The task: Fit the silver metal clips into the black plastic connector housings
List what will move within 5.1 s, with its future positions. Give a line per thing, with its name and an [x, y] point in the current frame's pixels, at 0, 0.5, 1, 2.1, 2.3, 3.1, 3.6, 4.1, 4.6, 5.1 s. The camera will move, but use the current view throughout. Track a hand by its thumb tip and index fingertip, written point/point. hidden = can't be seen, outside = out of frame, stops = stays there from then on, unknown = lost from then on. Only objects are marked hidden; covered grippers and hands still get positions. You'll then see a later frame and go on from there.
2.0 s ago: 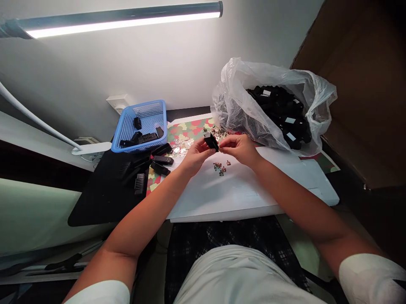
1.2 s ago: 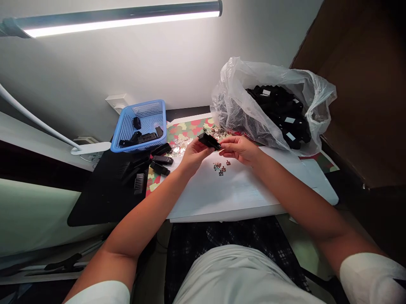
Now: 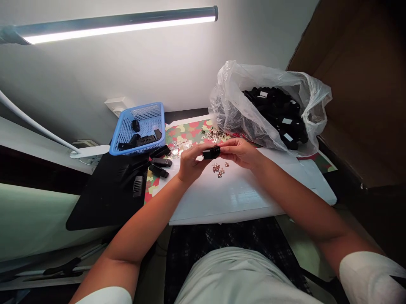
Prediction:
black plastic connector housing: [211, 153] [214, 155] [214, 154] [213, 160] [213, 162] [215, 162] [215, 164] [214, 164] [218, 150] [219, 153]
left hand: [217, 157]/[216, 148] [221, 169]/[217, 147] [215, 151]/[213, 144] [205, 148]/[207, 151] [204, 150]/[207, 152] [207, 149]/[209, 151] [205, 152]/[206, 155] [203, 152]/[204, 155] [214, 153]/[215, 141] [217, 156]/[217, 149]
right hand: [219, 151]/[217, 148] [218, 146]/[217, 147] [217, 145]/[216, 142] [210, 167]/[210, 162] [209, 167]/[210, 164] [212, 167]/[211, 163] [210, 171]/[209, 167] [209, 170]/[209, 167] [209, 161]/[217, 155] [214, 152]/[218, 153]

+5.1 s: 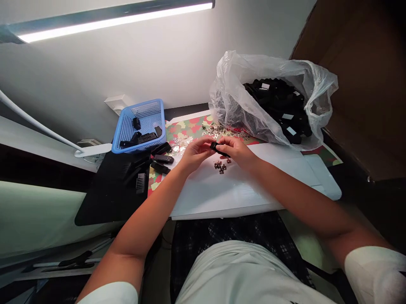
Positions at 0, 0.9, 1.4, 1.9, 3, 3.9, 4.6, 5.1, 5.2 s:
black plastic connector housing: [219, 149] [220, 153] [221, 151] [222, 147] [214, 138] [211, 144] stops
left hand: [217, 152]/[217, 144] [220, 155]/[220, 151] [218, 154]/[218, 144] [217, 151]/[214, 150] [208, 136]/[204, 132] [206, 136]/[207, 129] stops
right hand: [214, 147]/[218, 148] [213, 151]/[220, 152] [215, 150]/[219, 151] [217, 149]/[220, 148] [289, 152]/[281, 149] [316, 172]/[303, 171] [319, 170]/[309, 174] stops

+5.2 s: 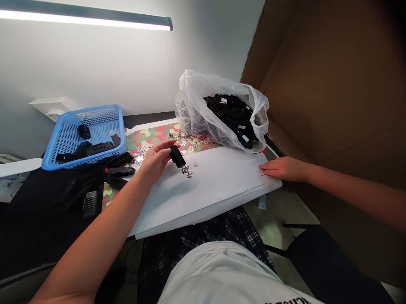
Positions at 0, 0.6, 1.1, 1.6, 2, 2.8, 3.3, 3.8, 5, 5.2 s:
black plastic connector housing: [177, 156] [177, 156] [176, 157] [175, 157] [166, 162] [161, 167] [165, 159] [169, 153] [176, 157] [175, 155]
small white label: hidden hidden hidden hidden [250, 162] [170, 154] [174, 154] hidden hidden hidden
left hand: [172, 149]/[175, 142] [172, 149]/[175, 142] [172, 149]/[176, 142] [172, 150]/[176, 142] [170, 153]/[175, 145] [169, 150]/[172, 153] [163, 159]/[159, 141] [173, 158]/[162, 136] [173, 159]/[171, 144] [173, 158]/[172, 143]
right hand: [269, 170]/[264, 174] [265, 170]/[261, 172] [264, 170]/[260, 171] [265, 168]/[261, 170] [255, 161]/[253, 163] [173, 156]/[171, 157] [174, 154]/[175, 150] [174, 155]/[174, 151] [173, 158]/[167, 147] [175, 160]/[165, 144]

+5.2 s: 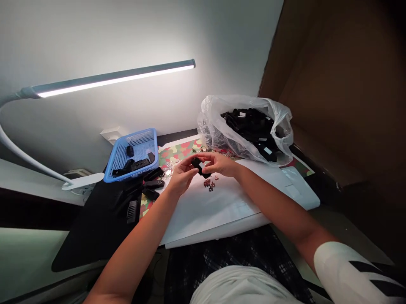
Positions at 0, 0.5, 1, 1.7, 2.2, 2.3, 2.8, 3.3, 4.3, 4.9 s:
black plastic connector housing: [141, 164] [141, 164] [141, 164] [133, 166] [127, 168] [125, 166] [184, 164] [194, 169] [192, 162] [195, 161]
silver metal clip: hidden hidden hidden hidden hidden [206, 175] [200, 161] [200, 165] [203, 163] [206, 161]
left hand: [199, 170]/[198, 156] [197, 169]/[200, 165] [138, 143]/[136, 136] [150, 165]/[146, 167] [122, 139]/[131, 153] [109, 136]/[126, 148] [173, 152]/[178, 149] [179, 155]/[189, 156] [184, 155]/[182, 158] [200, 166]/[192, 154]

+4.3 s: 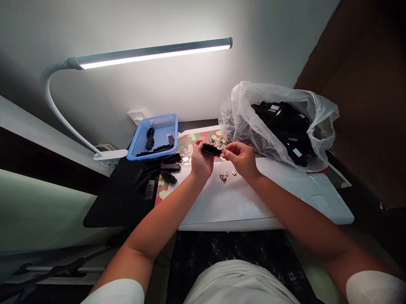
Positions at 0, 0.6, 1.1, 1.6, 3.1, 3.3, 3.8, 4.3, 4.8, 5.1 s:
black plastic connector housing: [211, 149] [215, 148] [219, 147] [219, 147] [232, 162] [236, 161] [203, 149] [213, 147] stops
silver metal clip: [223, 152] [225, 150] [229, 146] hidden hidden hidden hidden hidden hidden hidden
left hand: [205, 141]/[201, 143] [219, 154]/[213, 140] [228, 151]/[221, 145] [228, 152]/[219, 146] [226, 151]/[225, 155] [226, 151]/[225, 155] [204, 133]/[207, 137] [213, 141]/[210, 137] [214, 145]/[213, 135] [215, 150]/[212, 133]
right hand: [223, 150]/[224, 152] [226, 151]/[227, 151] [229, 148]/[231, 148] [229, 146]/[228, 144] [227, 152]/[222, 156] [227, 153]/[222, 157] [230, 150]/[227, 150] [228, 150]/[229, 151] [225, 149]/[227, 146] [224, 150]/[226, 148]

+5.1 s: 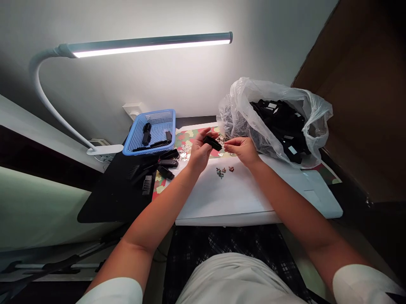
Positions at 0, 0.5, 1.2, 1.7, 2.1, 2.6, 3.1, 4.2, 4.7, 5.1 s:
black plastic connector housing: [213, 143] [214, 144] [216, 148] [220, 151] [226, 150] [227, 151] [227, 144] [204, 144] [209, 145] [210, 145]
left hand: [212, 146]/[210, 130] [214, 149]/[215, 133] [215, 155]/[219, 146] [219, 140]/[224, 142] [225, 147]/[229, 142] [226, 151]/[231, 148] [225, 147]/[225, 142] [203, 133]/[204, 134] [211, 136]/[213, 135] [212, 137]/[214, 135]
right hand: [221, 146]/[224, 145] [221, 145]/[221, 143] [223, 150]/[221, 151] [226, 142]/[223, 143] [227, 144]/[227, 140] [228, 147]/[229, 142] [219, 148]/[217, 137] [261, 128]/[256, 128] [313, 189]/[305, 178] [314, 188]/[316, 176]

